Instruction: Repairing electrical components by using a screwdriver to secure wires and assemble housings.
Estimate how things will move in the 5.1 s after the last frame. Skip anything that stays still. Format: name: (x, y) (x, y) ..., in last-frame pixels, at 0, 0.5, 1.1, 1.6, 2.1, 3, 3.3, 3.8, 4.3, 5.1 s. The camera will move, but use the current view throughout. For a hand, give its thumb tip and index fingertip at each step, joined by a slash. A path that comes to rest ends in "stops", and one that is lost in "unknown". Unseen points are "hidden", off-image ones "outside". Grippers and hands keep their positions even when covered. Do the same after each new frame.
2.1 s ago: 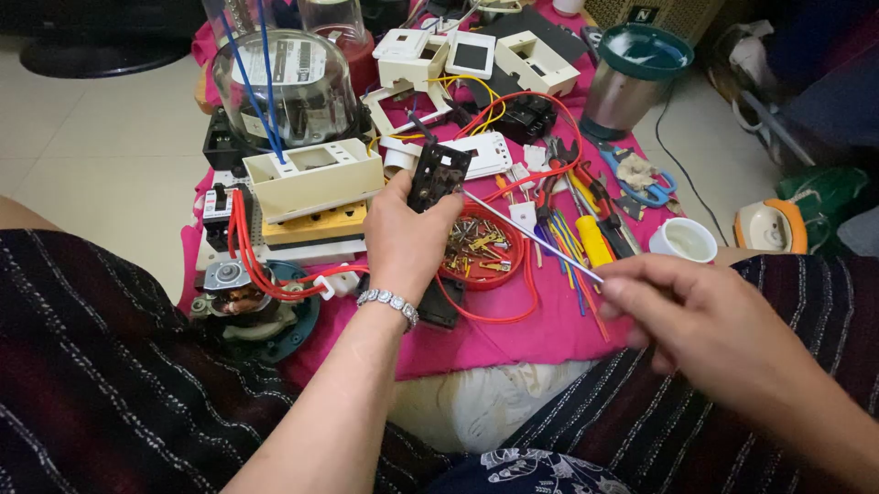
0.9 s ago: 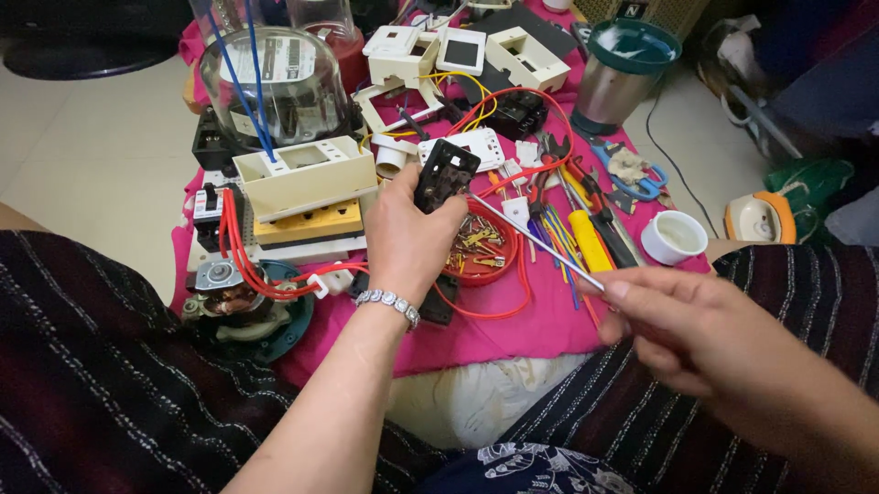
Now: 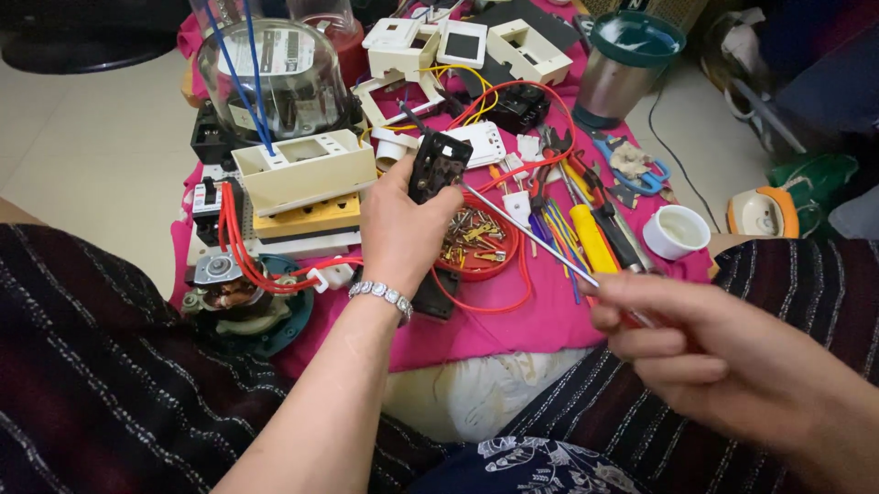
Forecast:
black electrical socket: (439, 165) (432, 168) (425, 160) (431, 163) (429, 162) (422, 156) (433, 170) (443, 168) (463, 166) (468, 175)
long red-handled screwdriver: (584, 276) (579, 277) (574, 264) (576, 265) (580, 267) (582, 250) (581, 184) (545, 213) (555, 297) (555, 297)
left hand: (449, 195)/(443, 184) (440, 198)/(433, 187) (434, 190)/(429, 175) (438, 193)/(435, 180) (438, 191)/(434, 176) (438, 178)/(437, 173) (420, 153)/(444, 161) (423, 158)/(451, 162) (440, 163)/(453, 166) (448, 168)/(456, 170)
right hand: (613, 282)/(609, 313) (609, 269)/(604, 294) (605, 254)/(597, 301) (595, 285)/(568, 271) (618, 260)/(571, 275) (613, 235)/(610, 285) (606, 208)/(579, 213) (554, 248)/(566, 212) (506, 161)/(497, 159) (481, 172)/(485, 172)

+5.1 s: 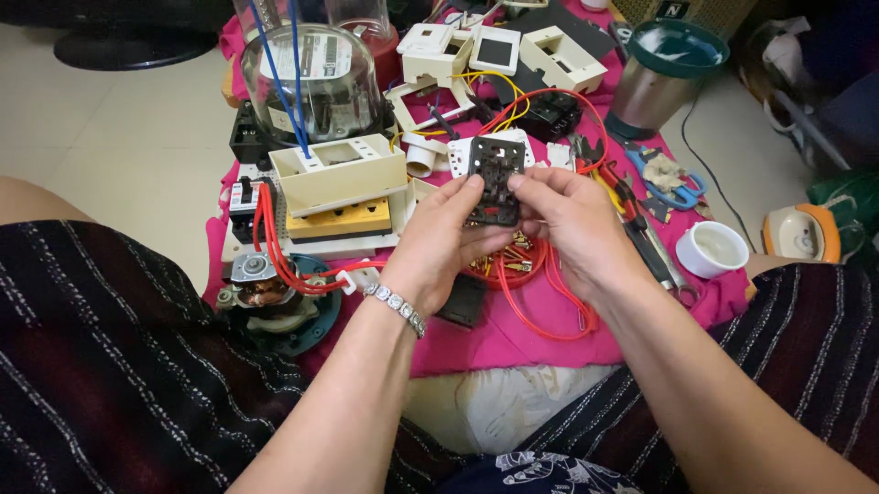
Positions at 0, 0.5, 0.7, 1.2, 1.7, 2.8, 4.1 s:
black electrical socket: (496, 181) (497, 182) (498, 182) (498, 177) (482, 169) (526, 189) (554, 133)
left hand: (476, 175)/(483, 176) (478, 175)/(486, 177) (479, 174)/(487, 176) (479, 172)/(487, 176) (452, 164)/(473, 168) (512, 183)/(506, 177) (485, 163)/(495, 177)
right hand: (509, 179)/(513, 178) (514, 174)/(515, 175) (515, 174)/(516, 173) (517, 170)/(514, 173) (513, 189)/(507, 187) (569, 160)/(551, 174) (587, 163)/(584, 154)

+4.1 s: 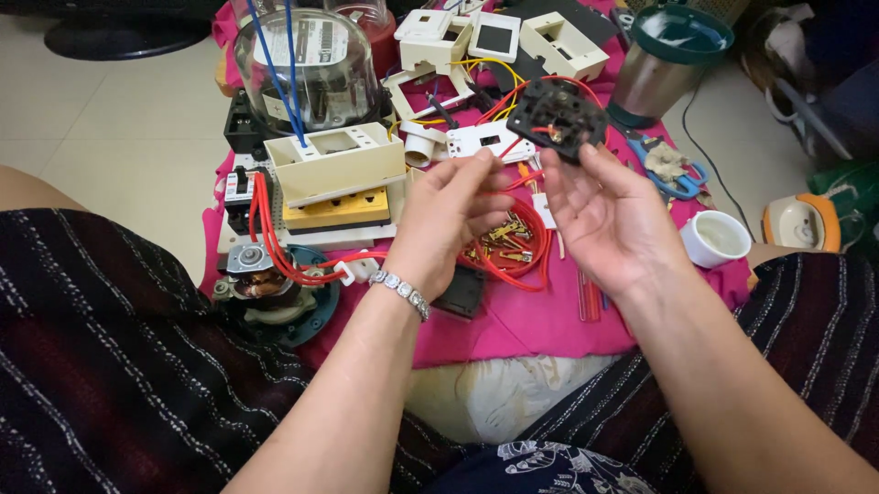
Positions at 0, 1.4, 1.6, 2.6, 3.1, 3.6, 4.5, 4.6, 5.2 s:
black electrical socket: (556, 119) (476, 168) (472, 175) (480, 183) (491, 194) (516, 199) (508, 192) stops
long red-handled screwdriver: (586, 285) (632, 217) (633, 229) (601, 159) (495, 149) (508, 130) (495, 126) (496, 121) (502, 113)
left hand: (486, 150)/(496, 165) (499, 196)/(487, 183) (491, 195)/(485, 184) (492, 199)/(493, 186) (528, 224)/(509, 207) (520, 233)/(526, 198) (518, 219)/(524, 190) (515, 215)/(521, 190) (525, 195)/(522, 185)
right hand: (590, 150)/(587, 141) (657, 239)/(633, 209) (664, 261)/(635, 230) (596, 216)/(597, 219) (497, 183)/(502, 164) (511, 167)/(518, 155) (504, 166)/(510, 157) stops

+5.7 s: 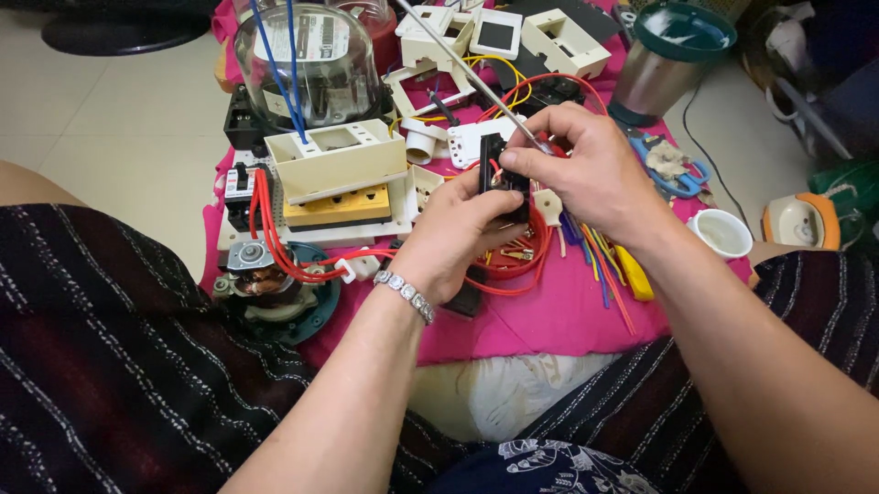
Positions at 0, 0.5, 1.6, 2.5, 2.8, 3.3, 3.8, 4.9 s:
black electrical socket: (503, 180) (496, 179) (502, 164) (493, 167) (489, 185) (487, 182) (488, 184) (456, 148)
long red-handled screwdriver: (500, 104) (492, 110) (514, 105) (503, 112) (503, 150) (501, 140) (503, 143) (588, 258)
left hand: (519, 199)/(515, 181) (511, 177)/(505, 170) (511, 184)/(509, 154) (500, 183)/(503, 163) (502, 189)/(497, 180) (504, 194)/(494, 177) (494, 180)/(493, 173) (456, 163)/(462, 143)
right hand: (509, 162)/(513, 146) (500, 167)/(503, 154) (500, 157)/(512, 111) (474, 152)/(488, 112) (497, 158)/(495, 144) (492, 161)/(493, 141) (488, 165)/(492, 135) (607, 291)/(577, 259)

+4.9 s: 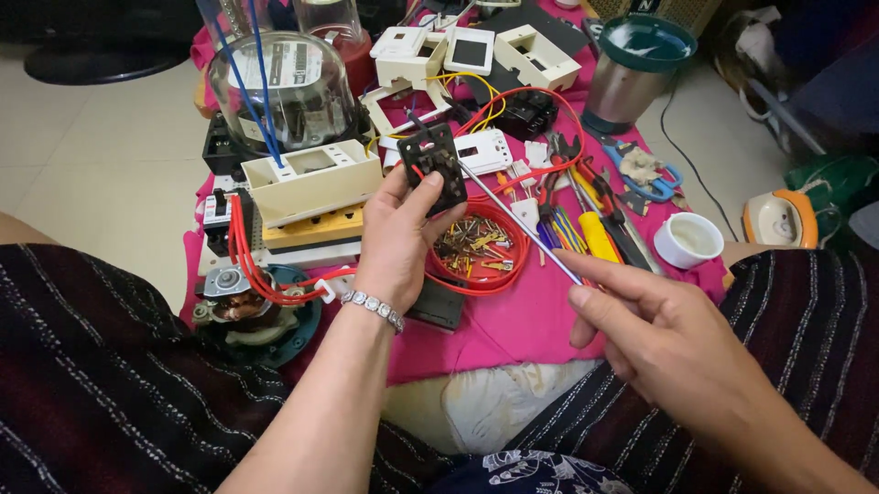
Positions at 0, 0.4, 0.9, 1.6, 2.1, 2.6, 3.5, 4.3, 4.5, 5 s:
black electrical socket: (433, 166) (434, 164) (441, 169) (457, 170) (454, 169) (453, 177) (444, 182) (441, 184) (441, 185) (440, 197)
long red-handled screwdriver: (563, 268) (564, 264) (567, 273) (580, 286) (580, 282) (581, 270) (588, 258) (597, 253) (600, 251) (611, 230)
left hand: (432, 180)/(438, 160) (437, 181)/(440, 158) (446, 187)/(449, 169) (454, 194)/(461, 177) (452, 192)/(459, 173) (453, 199)/(457, 186) (446, 202)/(451, 197) (444, 204)/(450, 201) (444, 206)/(448, 199) (439, 198)/(451, 194)
right hand: (582, 299)/(554, 268) (583, 294)/(556, 264) (578, 315)/(564, 269) (597, 291)/(595, 318) (595, 297)/(556, 270) (589, 316)/(564, 252) (604, 276)/(593, 267) (610, 280)/(601, 249) (622, 272)/(607, 251) (641, 264)/(632, 217)

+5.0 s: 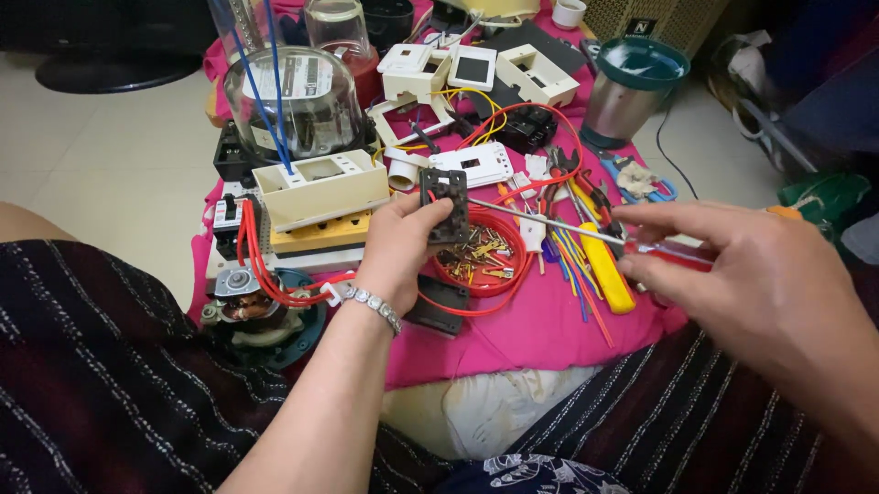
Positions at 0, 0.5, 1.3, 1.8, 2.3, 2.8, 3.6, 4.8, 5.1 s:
black electrical socket: (444, 204) (447, 208) (450, 212) (447, 211) (445, 207) (455, 179) (431, 174) (444, 155) (434, 157)
long red-handled screwdriver: (611, 239) (614, 224) (610, 212) (611, 213) (637, 180) (599, 217) (560, 210) (536, 162) (536, 162)
coiled red wire: (522, 274) (522, 274) (522, 274) (522, 274) (522, 274) (522, 274) (522, 274) (477, 253) (477, 249)
left hand: (442, 206)/(454, 202) (443, 205)/(457, 203) (448, 217)/(457, 212) (447, 216)/(456, 207) (437, 204)/(445, 208) (443, 186)/(454, 168) (418, 168)/(428, 175) (419, 151)/(436, 156) (409, 153)/(423, 164)
right hand: (640, 273)/(632, 227) (653, 260)/(633, 209) (660, 236)/(623, 186) (635, 228)/(640, 184) (680, 207)/(666, 156) (616, 226)/(617, 222) (565, 234)/(565, 225) (488, 180)/(485, 164) (502, 167)/(479, 153)

